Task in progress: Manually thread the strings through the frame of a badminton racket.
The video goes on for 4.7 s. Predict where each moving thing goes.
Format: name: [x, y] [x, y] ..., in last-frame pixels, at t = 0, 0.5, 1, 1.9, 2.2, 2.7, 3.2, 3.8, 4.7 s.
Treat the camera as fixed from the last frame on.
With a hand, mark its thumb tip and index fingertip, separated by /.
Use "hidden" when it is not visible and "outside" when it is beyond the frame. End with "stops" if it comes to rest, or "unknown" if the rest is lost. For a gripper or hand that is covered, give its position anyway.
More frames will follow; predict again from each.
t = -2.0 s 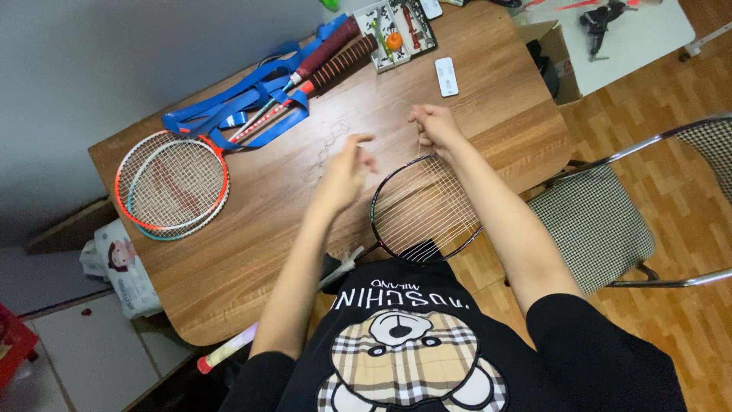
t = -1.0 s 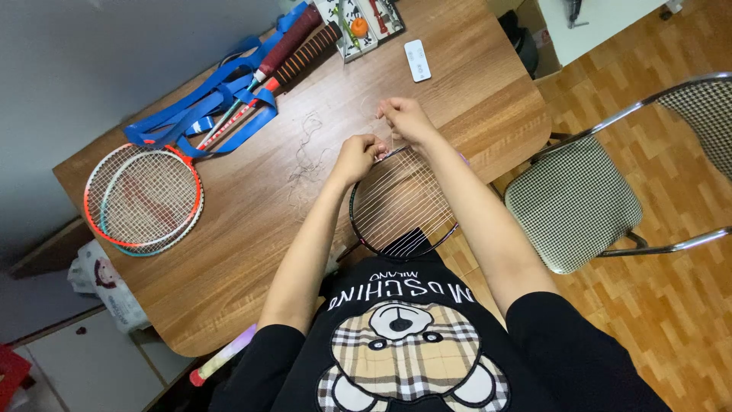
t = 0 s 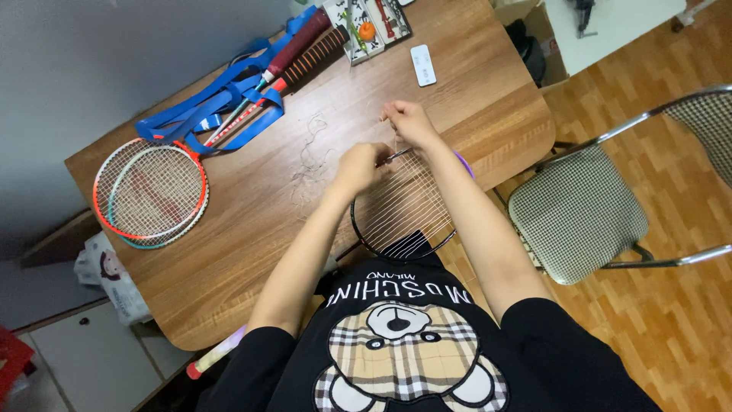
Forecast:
thin pale racket string: [391, 142] [389, 144] [387, 172] [431, 232] [433, 233] [432, 234] [435, 238] [407, 287] [454, 235]
left hand: [395, 168]/[391, 160] [393, 163]/[390, 161] [387, 178]/[387, 177] [426, 256]/[428, 250] [429, 255]/[424, 248] [427, 250]/[423, 241] [437, 241]/[438, 236] [367, 338]/[365, 324] [435, 222]/[439, 220]
right hand: [384, 105]/[381, 119] [382, 109]/[379, 121] [385, 150]/[376, 132] [431, 232]/[430, 226] [435, 229]/[431, 227] [436, 235]/[433, 228] [438, 240]/[435, 235] [472, 269]/[464, 260] [499, 242]/[500, 250]

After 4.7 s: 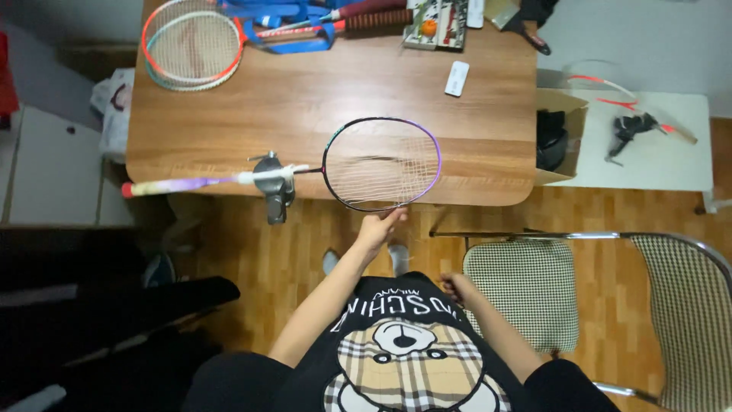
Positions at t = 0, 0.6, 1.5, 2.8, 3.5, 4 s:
thin pale racket string: [409, 238] [359, 262] [345, 268] [412, 228] [383, 201] [386, 194]
left hand: [400, 209]/[405, 210] [268, 297]/[265, 299] [249, 290]/[254, 286] [313, 255]/[316, 255] [380, 209]/[380, 206] [384, 203]/[386, 203]
right hand: [442, 274]/[439, 281] [409, 236]/[401, 245] [397, 242]/[384, 243] [421, 240]/[420, 250] [392, 199]/[384, 199] [390, 191]/[387, 191]

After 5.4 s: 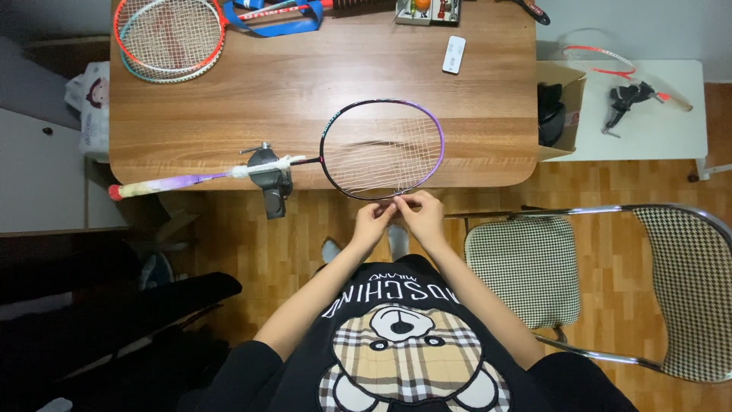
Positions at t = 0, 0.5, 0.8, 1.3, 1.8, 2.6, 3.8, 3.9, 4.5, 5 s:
thin pale racket string: [396, 199] [392, 197] [391, 194] [381, 149] [383, 119] [385, 124] [386, 122] [385, 121] [289, 155] [290, 249]
left hand: [394, 206]/[398, 204] [392, 205]/[399, 204] [392, 214]/[396, 207] [365, 149]/[369, 148] [373, 112]/[378, 103] [381, 115]/[390, 115] [380, 91]/[383, 103] [375, 85]/[376, 96] [211, 172]/[207, 159] [285, 251]/[284, 248]
right hand: [397, 200]/[399, 197] [392, 195]/[398, 194] [392, 189]/[399, 192] [386, 128]/[391, 129] [385, 123]/[391, 126] [387, 126]/[391, 128] [385, 129]/[391, 132] [384, 124]/[391, 129] [380, 142]/[369, 137] [280, 287]/[276, 285]

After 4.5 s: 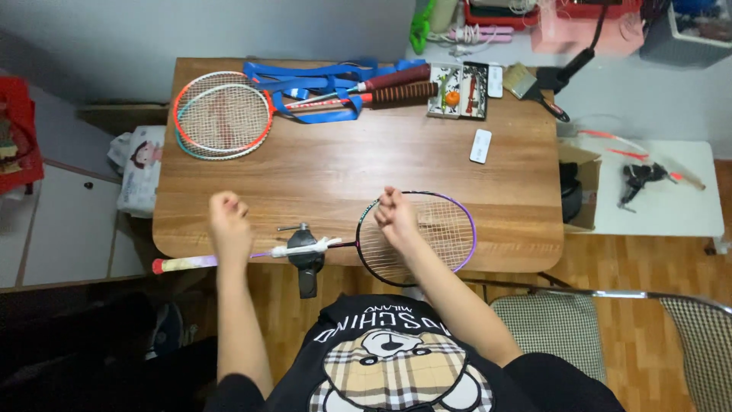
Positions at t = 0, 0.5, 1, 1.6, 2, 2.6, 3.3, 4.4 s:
thin pale racket string: [311, 200] [308, 289] [167, 319] [299, 315] [291, 315] [211, 337] [151, 354] [319, 280]
left hand: [240, 215]/[239, 204] [302, 291]/[302, 288] [72, 393]/[64, 397] [279, 295]/[304, 297] [270, 303]/[283, 310] [164, 355]/[178, 348] outside [320, 275]/[331, 274]
right hand: [394, 190]/[383, 185] [296, 327]/[292, 325] [385, 176]/[377, 182] [272, 388]/[278, 390] [301, 353]/[309, 357] [335, 203]/[326, 205] [372, 211]/[357, 213] [314, 306]/[324, 314]

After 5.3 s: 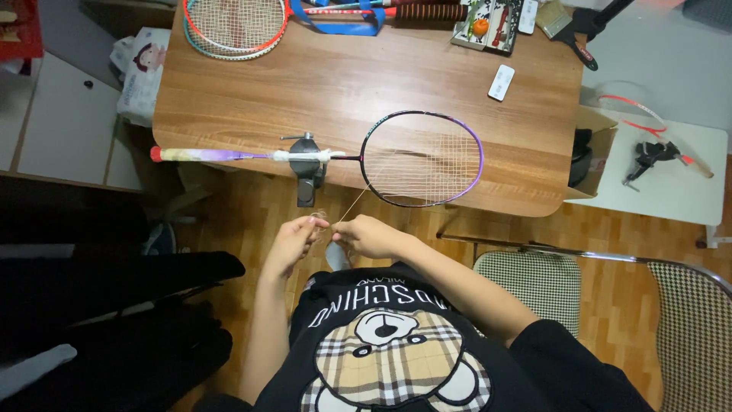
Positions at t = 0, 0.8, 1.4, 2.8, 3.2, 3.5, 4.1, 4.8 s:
thin pale racket string: [334, 223] [336, 226] [343, 208] [392, 161] [386, 178] [406, 132] [404, 112] [382, 39]
left hand: [312, 218]/[325, 227] [305, 209]/[307, 205] [174, 210]/[171, 195] [393, 153]/[406, 165] [428, 87]/[420, 89] [424, 97]/[432, 88] [402, 177]/[398, 165] [236, 19]/[245, 34]
right hand: [336, 238]/[337, 242] [344, 252]/[344, 226] [490, 199]/[484, 220] [409, 163]/[396, 154] [403, 167]/[395, 170] [411, 144]/[405, 141] [436, 1]/outside outside

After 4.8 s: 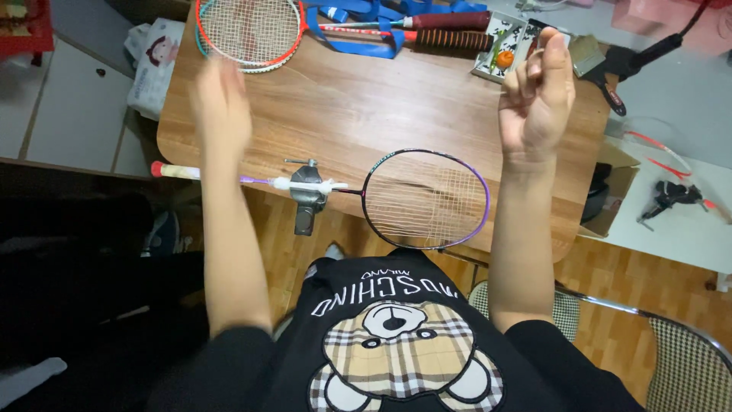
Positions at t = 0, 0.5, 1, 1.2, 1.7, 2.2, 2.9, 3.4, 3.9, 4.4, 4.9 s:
thin pale racket string: [383, 103] [396, 117] [383, 161] [388, 164] [389, 162] [392, 160] [394, 173] [419, 194] [418, 183] [348, 97] [442, 104]
left hand: [231, 65]/[241, 79] [340, 118]/[337, 112] [336, 195]/[336, 194] [334, 190]/[342, 188] [314, 191]/[312, 182] [313, 178]/[317, 171] [319, 188]/[319, 180] [376, 214]/[373, 222] [386, 198]/[387, 199] [194, 32]/[200, 47] [432, 129]/[412, 137]
right hand: [560, 47]/[543, 40] [465, 92]/[460, 91] [435, 104]/[430, 106] [438, 115]/[434, 118] [453, 120]/[446, 123] [456, 128]/[450, 128] [459, 132]/[453, 133] [468, 133]/[462, 136] [458, 136]/[449, 137] [497, 117]/[488, 119] [474, 60]/[474, 62]

